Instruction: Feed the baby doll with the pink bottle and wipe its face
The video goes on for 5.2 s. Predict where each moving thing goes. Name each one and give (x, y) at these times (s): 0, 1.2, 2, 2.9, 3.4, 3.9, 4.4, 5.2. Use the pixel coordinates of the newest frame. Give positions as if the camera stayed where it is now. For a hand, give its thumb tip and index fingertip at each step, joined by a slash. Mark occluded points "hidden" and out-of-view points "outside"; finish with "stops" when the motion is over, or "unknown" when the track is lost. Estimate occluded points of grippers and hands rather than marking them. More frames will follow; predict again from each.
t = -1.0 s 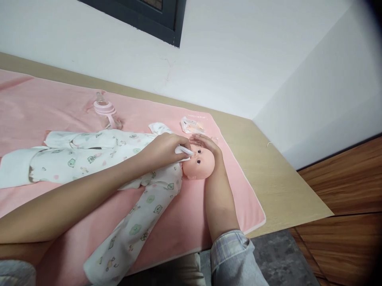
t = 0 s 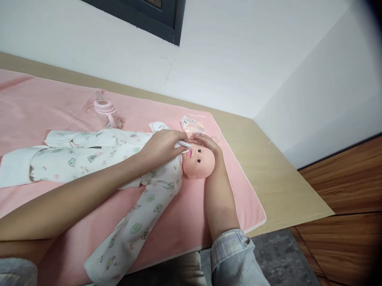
white wipe: (183, 145) (187, 146) (186, 147) (166, 125) (165, 122) (166, 123) (197, 120) (195, 123)
left hand: (185, 147)/(186, 148) (189, 147)/(191, 147) (189, 149)/(193, 143) (171, 117)/(164, 128) (169, 112)/(176, 114) (171, 112)/(176, 117) (150, 93)/(153, 93) (116, 68)/(125, 79)
right hand: (194, 135)/(194, 135) (194, 135)/(194, 135) (195, 136)/(194, 135) (176, 127)/(173, 119) (174, 127)/(173, 122) (171, 124)/(173, 121) (204, 118)/(206, 120) (198, 131)/(201, 120)

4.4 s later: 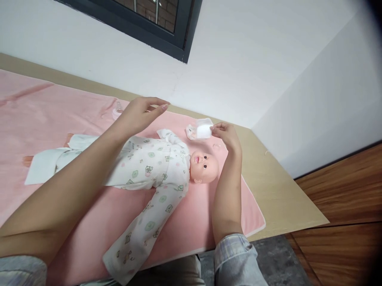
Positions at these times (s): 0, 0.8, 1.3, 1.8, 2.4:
pink baby bottle: (119, 112) (119, 112) (119, 112) (144, 116) (174, 121)
clear bottle cap: (217, 148) (216, 147) (216, 146) (217, 148) (213, 104)
left hand: (169, 107)/(170, 106) (146, 87)/(148, 95) unknown
right hand: (210, 128)/(212, 130) (203, 139)/(206, 129) (220, 141)/(219, 138) (216, 143)/(223, 139) (209, 109)/(219, 85)

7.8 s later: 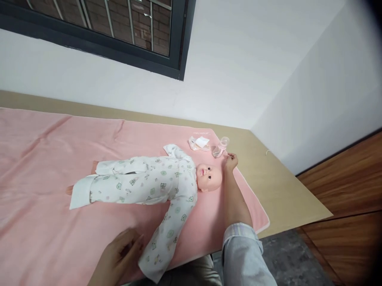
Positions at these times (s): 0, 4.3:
pink baby bottle: (220, 149) (182, 154)
clear bottle cap: (224, 142) (186, 146)
left hand: (142, 235)/(135, 254) (181, 157)/(181, 142)
right hand: (229, 158)/(228, 155) (179, 155)/(186, 137)

